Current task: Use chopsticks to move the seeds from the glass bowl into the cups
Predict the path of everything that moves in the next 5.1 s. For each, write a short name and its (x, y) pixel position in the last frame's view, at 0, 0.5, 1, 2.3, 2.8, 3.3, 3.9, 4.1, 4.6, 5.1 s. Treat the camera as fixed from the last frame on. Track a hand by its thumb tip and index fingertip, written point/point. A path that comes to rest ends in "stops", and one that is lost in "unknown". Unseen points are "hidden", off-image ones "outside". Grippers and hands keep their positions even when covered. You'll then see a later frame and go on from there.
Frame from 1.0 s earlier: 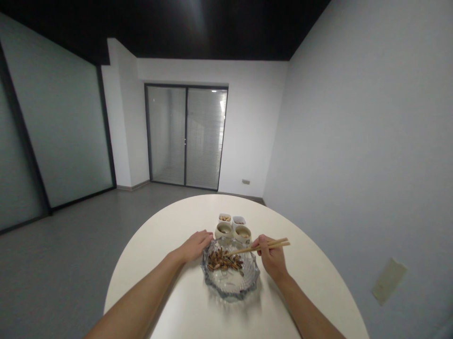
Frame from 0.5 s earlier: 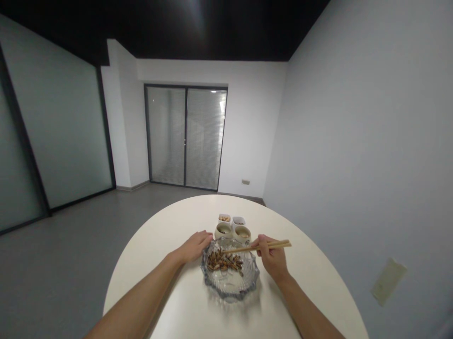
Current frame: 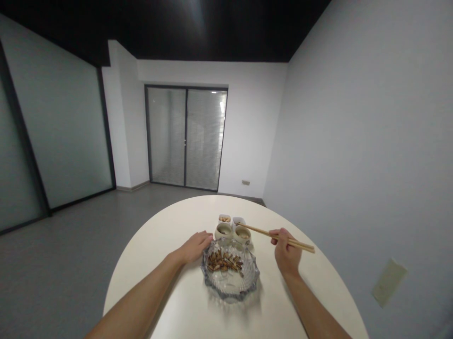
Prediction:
pair of wooden chopsticks: (276, 237) (272, 234) (276, 234) (267, 251) (272, 244) (276, 235) (270, 233) (272, 232) (267, 243) (251, 252)
small dark seed: hidden hidden hidden hidden (233, 252) (239, 225) hidden hidden hidden hidden
right hand: (282, 228)/(269, 233) (275, 227)/(266, 231) (279, 227)/(268, 231) (267, 234)/(259, 253) (278, 229)/(265, 244) (284, 227)/(269, 232) (272, 226)/(262, 230) (275, 225)/(265, 230) (271, 231)/(260, 244) (254, 239)/(246, 253)

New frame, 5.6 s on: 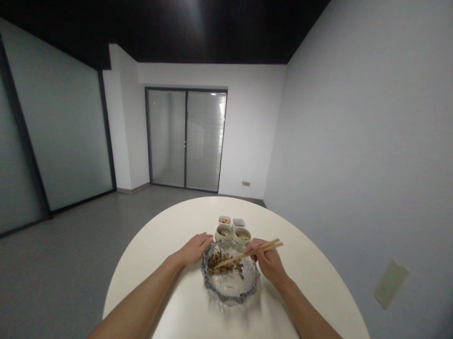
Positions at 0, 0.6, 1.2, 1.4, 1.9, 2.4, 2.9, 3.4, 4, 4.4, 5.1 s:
pair of wooden chopsticks: (248, 253) (253, 247) (262, 245) (257, 248) (258, 247) (265, 240) (272, 235) (274, 235) (257, 249) (254, 249) (253, 253)
small dark seed: hidden hidden hidden hidden (223, 251) (226, 239) (241, 223) hidden hidden hidden hidden
right hand: (253, 241)/(244, 255) (250, 237)/(248, 247) (254, 237)/(256, 250) (251, 240)/(255, 255) (252, 238)/(254, 252) (262, 231)/(259, 240) (268, 227)/(264, 234) (269, 226)/(266, 233) (253, 237)/(253, 251) (249, 239)/(252, 254) (244, 247)/(247, 258)

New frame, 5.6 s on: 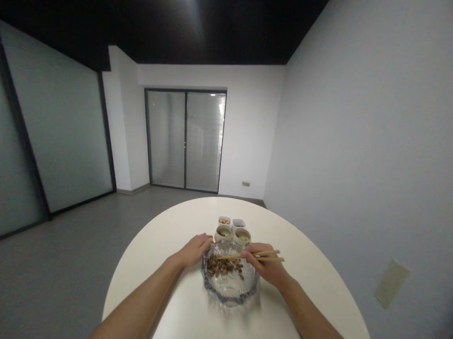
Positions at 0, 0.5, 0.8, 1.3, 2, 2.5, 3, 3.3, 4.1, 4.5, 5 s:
pair of wooden chopsticks: (250, 256) (270, 239) (270, 237) (271, 235) (255, 249) (254, 250) (266, 242) (275, 236) (274, 238) (274, 248) (265, 247)
small dark seed: hidden hidden hidden hidden hidden hidden (227, 235) (241, 221) hidden hidden hidden
right hand: (242, 250)/(246, 265) (263, 232)/(260, 241) (265, 228)/(262, 237) (267, 226)/(264, 236) (250, 240)/(250, 254) (248, 240)/(249, 256) (263, 233)/(257, 242) (273, 227)/(267, 234) (274, 227)/(264, 236) (275, 232)/(268, 250) (264, 235)/(257, 249)

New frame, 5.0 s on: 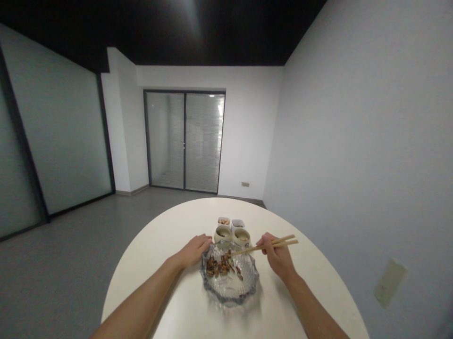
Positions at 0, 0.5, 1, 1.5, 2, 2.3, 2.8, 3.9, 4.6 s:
pair of wooden chopsticks: (264, 247) (265, 250) (262, 247) (258, 247) (255, 247) (257, 247) (258, 248) (266, 232) (267, 245)
right hand: (263, 234)/(257, 249) (259, 237)/(259, 257) (254, 238)/(254, 252) (253, 238)/(250, 249) (249, 238)/(248, 251) (248, 239)/(251, 255) (249, 239)/(247, 252) (265, 224)/(259, 231) (263, 236)/(256, 248)

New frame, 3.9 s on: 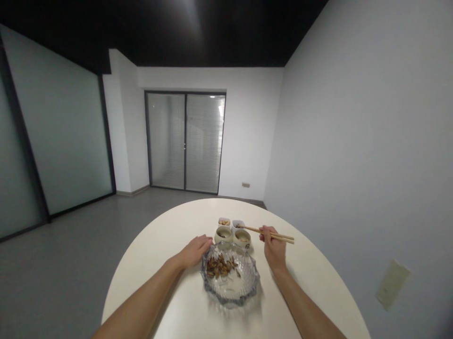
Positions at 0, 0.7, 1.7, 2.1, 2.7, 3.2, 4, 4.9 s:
pair of wooden chopsticks: (266, 234) (268, 246) (258, 252) (258, 251) (260, 251) (260, 250) stops
right hand: (265, 225)/(259, 232) (263, 238)/(256, 249) (250, 243)/(254, 259) (251, 240)/(254, 256) (256, 239)/(252, 254) (257, 238)/(251, 253) (254, 237)/(257, 253) (255, 234)/(257, 250)

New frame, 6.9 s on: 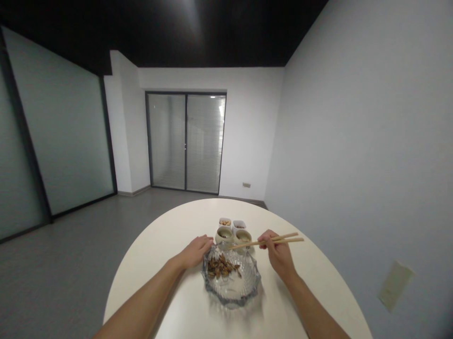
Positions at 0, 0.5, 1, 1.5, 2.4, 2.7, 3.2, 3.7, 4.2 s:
pair of wooden chopsticks: (268, 242) (265, 245) (264, 246) (262, 246) (273, 230) (268, 231) (275, 236) (267, 244) (265, 246)
right hand: (263, 232)/(259, 244) (261, 233)/(258, 247) (261, 233)/(257, 247) (258, 233)/(255, 247) (274, 222)/(266, 227) (263, 223)/(258, 229) (277, 226)/(268, 235) (267, 231)/(261, 245) (261, 233)/(261, 248)

